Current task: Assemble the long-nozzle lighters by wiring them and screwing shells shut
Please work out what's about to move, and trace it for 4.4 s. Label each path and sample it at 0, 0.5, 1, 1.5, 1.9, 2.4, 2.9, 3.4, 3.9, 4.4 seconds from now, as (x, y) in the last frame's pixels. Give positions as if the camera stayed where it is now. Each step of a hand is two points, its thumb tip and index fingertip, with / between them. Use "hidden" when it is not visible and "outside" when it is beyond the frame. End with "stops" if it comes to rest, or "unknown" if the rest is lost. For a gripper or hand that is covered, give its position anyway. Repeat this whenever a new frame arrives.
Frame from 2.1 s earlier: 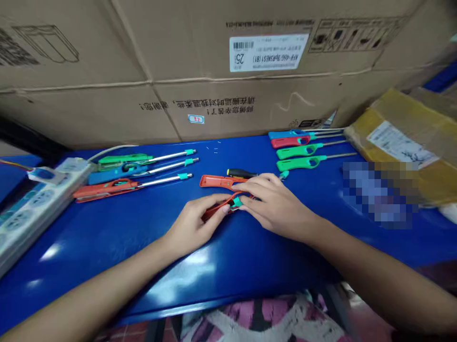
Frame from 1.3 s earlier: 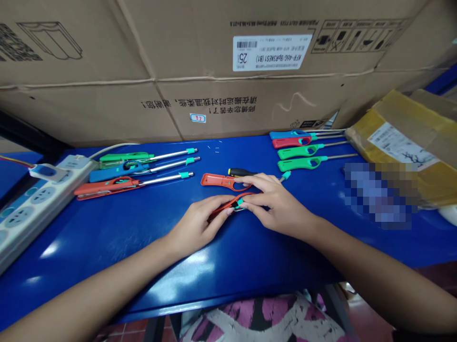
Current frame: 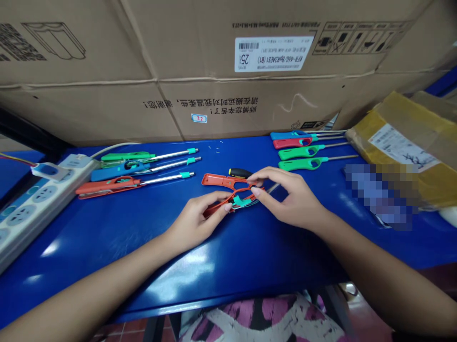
left hand: (232, 207)/(236, 198) (233, 209)/(237, 202) (226, 198)/(226, 195) (224, 200)/(227, 198) (224, 200)/(226, 197) (226, 202)/(228, 201) (223, 200)/(227, 199) (225, 201)/(229, 200) (226, 202)/(230, 200) (225, 205)/(228, 209)
right hand: (253, 190)/(247, 185) (246, 204)/(240, 192) (263, 195)/(257, 196) (260, 194)/(252, 196) (264, 191)/(254, 194) (264, 195)/(255, 194) (258, 196)/(249, 199) (246, 203)/(254, 198) (253, 199)/(259, 201) (256, 209)/(263, 208)

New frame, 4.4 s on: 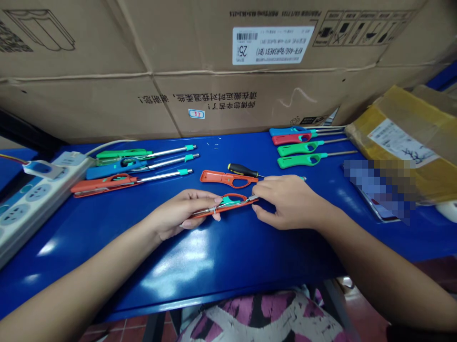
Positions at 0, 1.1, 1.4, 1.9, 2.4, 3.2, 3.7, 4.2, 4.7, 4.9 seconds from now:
orange long-nozzle lighter body: (238, 201) (238, 201) (238, 201) (238, 197) (239, 196) (238, 197) (238, 197) (237, 190) stops
left hand: (224, 202)/(226, 206) (223, 202)/(225, 206) (225, 203)/(225, 206) (225, 198)/(229, 191) (223, 205)/(230, 192) (221, 207)/(230, 192) (221, 207)/(230, 194) (216, 200)/(223, 188) (211, 203)/(226, 186) (212, 203)/(224, 187)
right hand: (256, 205)/(262, 204) (259, 198)/(259, 200) (258, 199)/(259, 201) (256, 193)/(249, 195) (256, 195)/(251, 198) (257, 193)/(252, 195) (254, 196)/(254, 196) (256, 192)/(251, 182) (265, 188)/(255, 188) (260, 191)/(255, 188)

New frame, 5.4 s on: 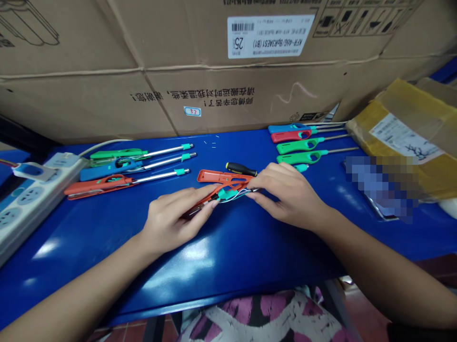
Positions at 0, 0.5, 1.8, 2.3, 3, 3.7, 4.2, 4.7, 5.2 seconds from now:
right hand: (248, 195)/(247, 191) (247, 197)/(248, 188) (254, 199)/(252, 201) (252, 197)/(251, 190) (252, 200)/(250, 196) (253, 201)/(249, 202) (254, 209)/(254, 200) (250, 207)/(256, 200) (256, 204)/(258, 199)

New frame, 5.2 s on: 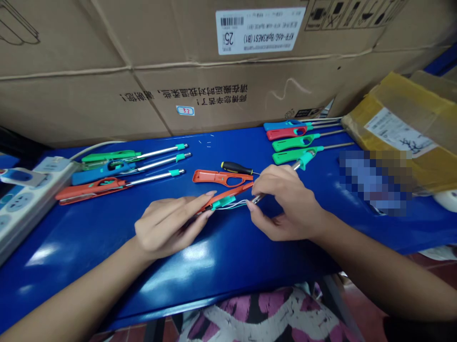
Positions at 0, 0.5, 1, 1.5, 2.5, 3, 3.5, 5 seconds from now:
orange long-nozzle lighter body: (231, 195) (228, 188) (227, 187) (230, 196) (234, 207) (235, 202) stops
left hand: (208, 210)/(215, 195) (202, 200)/(209, 187) (206, 197)/(209, 184) (212, 204)/(219, 192) (221, 211)/(229, 204) (217, 203)/(226, 193) (209, 203)/(222, 197) (221, 212)/(231, 207)
right hand: (251, 204)/(251, 199) (251, 190)/(249, 189) (247, 187)/(247, 186) (248, 195)/(238, 182) (247, 205)/(249, 209) (252, 201)/(254, 204) (240, 202)/(243, 203) (246, 206)/(247, 208)

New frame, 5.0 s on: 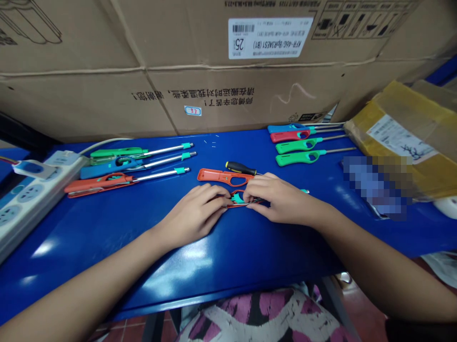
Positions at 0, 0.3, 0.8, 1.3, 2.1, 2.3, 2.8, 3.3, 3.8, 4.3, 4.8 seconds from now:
left hand: (225, 209)/(235, 205) (225, 210)/(234, 207) (225, 211)/(237, 204) (226, 212)/(238, 204) (220, 213)/(238, 205) (221, 212)/(240, 205) (212, 202)/(225, 195) (209, 200)/(222, 198) (227, 217)/(243, 206) (226, 213)/(242, 205) (204, 178)/(209, 166)
right hand: (249, 205)/(251, 207) (247, 204)/(250, 207) (249, 199)/(247, 203) (248, 203)/(248, 206) (255, 198)/(260, 200) (257, 197)/(261, 201) (261, 197)/(264, 200) (261, 197)/(263, 201) (260, 197)/(261, 200) (260, 197)/(261, 200) (262, 180)/(255, 176)

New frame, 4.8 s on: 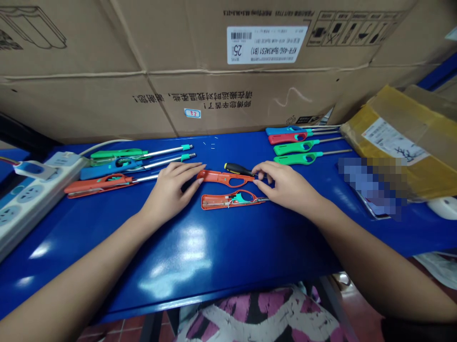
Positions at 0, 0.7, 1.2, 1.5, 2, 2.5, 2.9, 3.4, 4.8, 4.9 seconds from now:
orange lighter shell half: (223, 178) (223, 180) (226, 191) (229, 197) (230, 199) (228, 200) (229, 200) (229, 201) (227, 200) (226, 199)
left hand: (202, 179)/(208, 167) (203, 186)/(213, 175) (202, 198)/(213, 194) (214, 209)/(222, 185) (215, 210)/(223, 198) (215, 212)/(221, 202) (218, 213)/(223, 202) (217, 211)/(219, 202) (215, 209)/(223, 197) (217, 210)/(223, 199)
right hand: (259, 181)/(253, 177) (250, 182)/(249, 181) (245, 194)/(237, 190) (245, 203)/(243, 190) (243, 205)/(239, 194) (241, 206)/(237, 194) (243, 208)/(237, 194) (241, 207)/(235, 194) (238, 206)/(233, 198) (238, 205)/(232, 199)

